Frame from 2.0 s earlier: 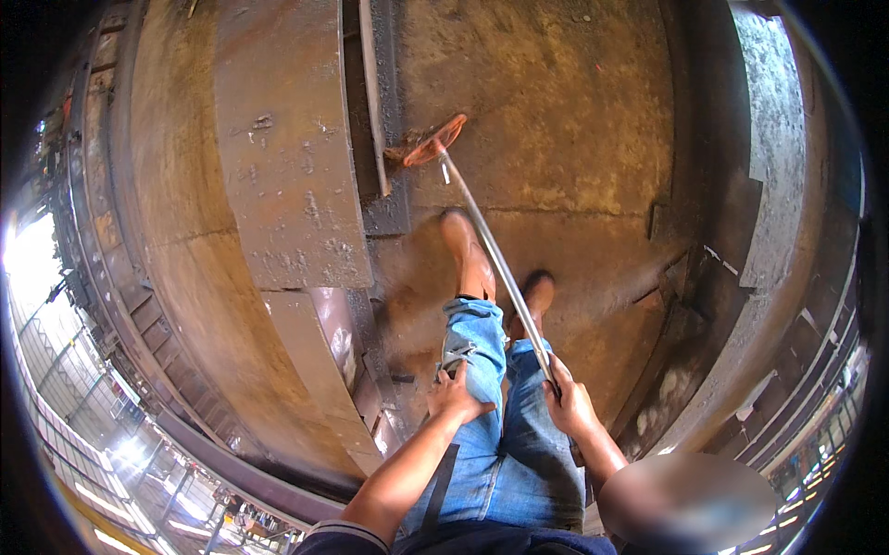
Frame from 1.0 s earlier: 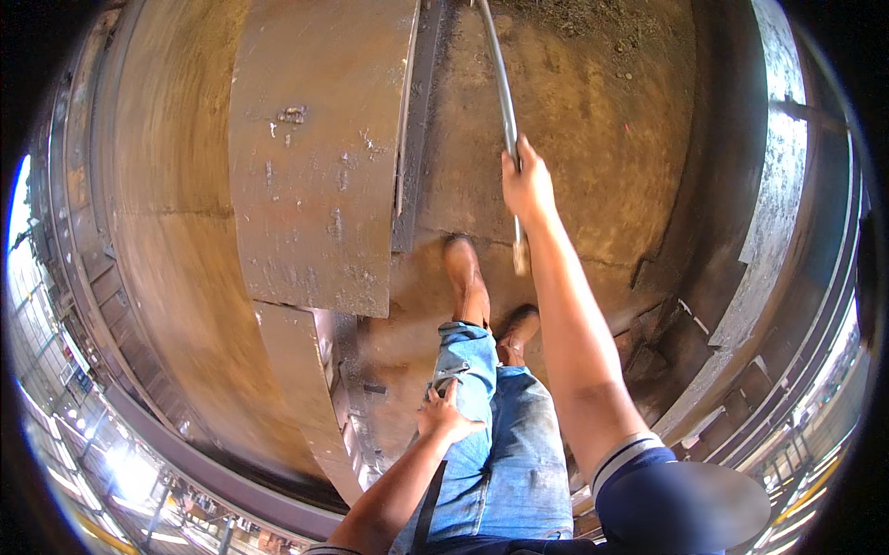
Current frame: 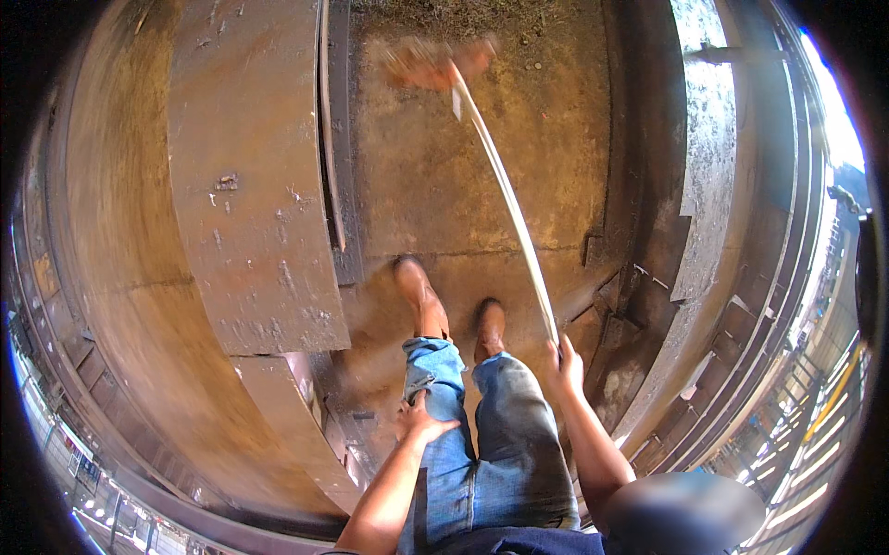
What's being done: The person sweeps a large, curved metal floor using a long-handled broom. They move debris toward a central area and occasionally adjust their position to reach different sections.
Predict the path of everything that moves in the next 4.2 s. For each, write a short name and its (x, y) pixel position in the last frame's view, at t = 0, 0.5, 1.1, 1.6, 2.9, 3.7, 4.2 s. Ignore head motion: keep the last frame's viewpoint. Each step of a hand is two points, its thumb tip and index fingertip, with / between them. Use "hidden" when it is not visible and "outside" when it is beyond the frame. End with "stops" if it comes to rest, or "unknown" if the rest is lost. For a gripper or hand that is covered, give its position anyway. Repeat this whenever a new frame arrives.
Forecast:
long-handled broom with orange head: (503, 180) (576, 168) (604, 185) (590, 215) (489, 371) (465, 286) (548, 231)
left hand: (456, 426)/(418, 391) (478, 416)/(434, 385) (516, 395)/(461, 370) (528, 385)/(473, 368) (485, 386)/(472, 385) (471, 392)/(466, 391) (512, 352)/(489, 334)
right hand: (547, 342)/(553, 338) (594, 245)/(593, 250) (634, 285)/(633, 296) (638, 323)/(636, 342) (555, 387)/(545, 369) (552, 310)/(541, 292) (586, 281)/(579, 263)

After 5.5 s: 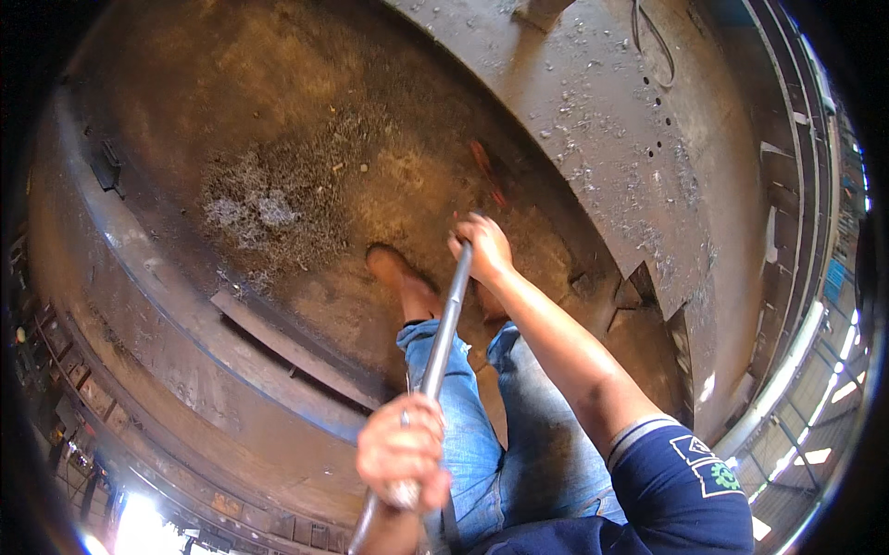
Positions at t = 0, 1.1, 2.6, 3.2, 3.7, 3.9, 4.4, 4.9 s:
long-handled broom with orange head: (461, 273) (308, 230) (152, 145) (251, 92) (305, 47) (303, 102) (230, 97) (267, 148)
left hand: (438, 481)/(420, 473) (195, 370)/(213, 383) (76, 375)/(92, 372) (373, 176)/(355, 166) (261, 133)/(250, 133) (307, 209)/(298, 215) (247, 180)/(238, 182) (260, 290)/(257, 291)
right hand: (451, 248)/(457, 244) (365, 210)/(370, 206) (215, 128)/(215, 114) (264, 100)/(284, 99) (271, 36)/(285, 39) (308, 118)/(318, 123) (236, 96)/(248, 59) (268, 171)/(283, 124)

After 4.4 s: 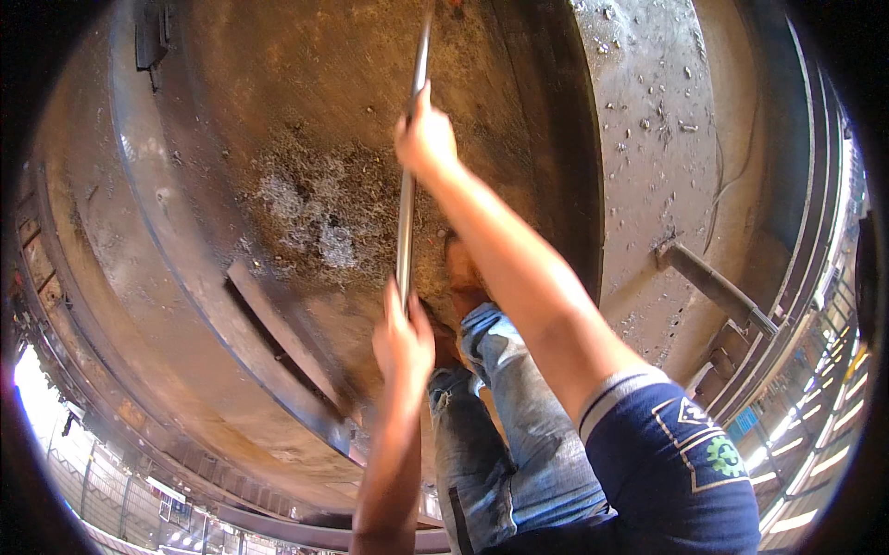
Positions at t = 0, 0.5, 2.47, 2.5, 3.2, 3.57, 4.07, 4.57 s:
long-handled broom with orange head: (411, 146) (420, 234) (417, 277) (420, 269) (433, 353) (457, 369) (419, 345) (463, 368)
left hand: (415, 300)/(395, 282) (387, 393)/(372, 381) (361, 434)/(350, 417) (363, 424)/(353, 406) (354, 421)/(354, 402) (374, 412)/(375, 396) (284, 436)/(283, 416) (348, 331)/(371, 330)
right hand: (404, 127)/(440, 87) (399, 242)/(436, 199) (397, 292)/(441, 255) (403, 285)/(446, 250) (437, 326)/(469, 318) (478, 370)/(495, 345) (425, 332)/(430, 323) (488, 366)/(493, 363)

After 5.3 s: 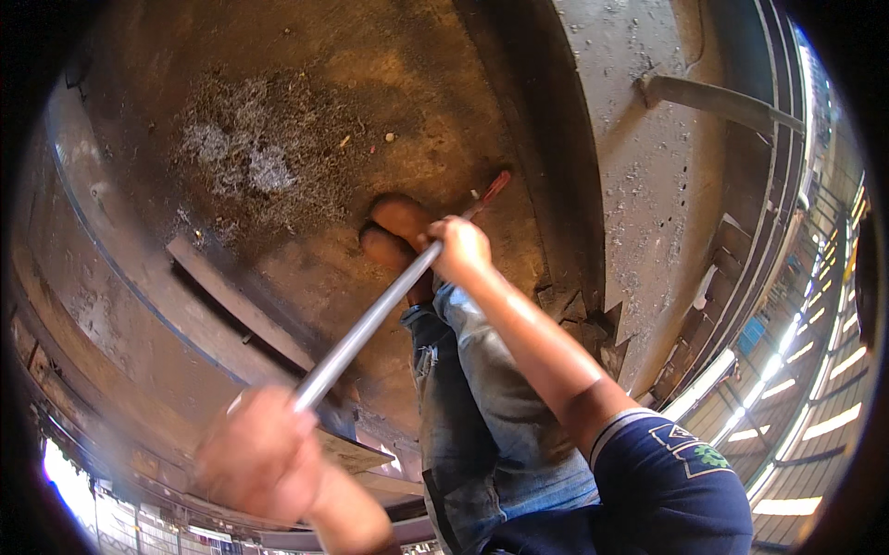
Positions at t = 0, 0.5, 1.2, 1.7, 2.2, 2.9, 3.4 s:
long-handled broom with orange head: (421, 264) (425, 288) (401, 195) (364, 95) (259, 98) (338, 161) (355, 250)
left hand: (253, 483)/(277, 478) (332, 548)/(336, 533) (342, 467)/(335, 455) (284, 412)/(305, 402) (218, 404)/(214, 404) (213, 499)/(238, 475) outside
right hand: (424, 244)/(433, 244) (438, 257)/(440, 250) (422, 149)/(429, 143) (392, 78)/(396, 75) (312, 73)/(296, 70) (385, 138)/(401, 121) (388, 193)/(396, 183)

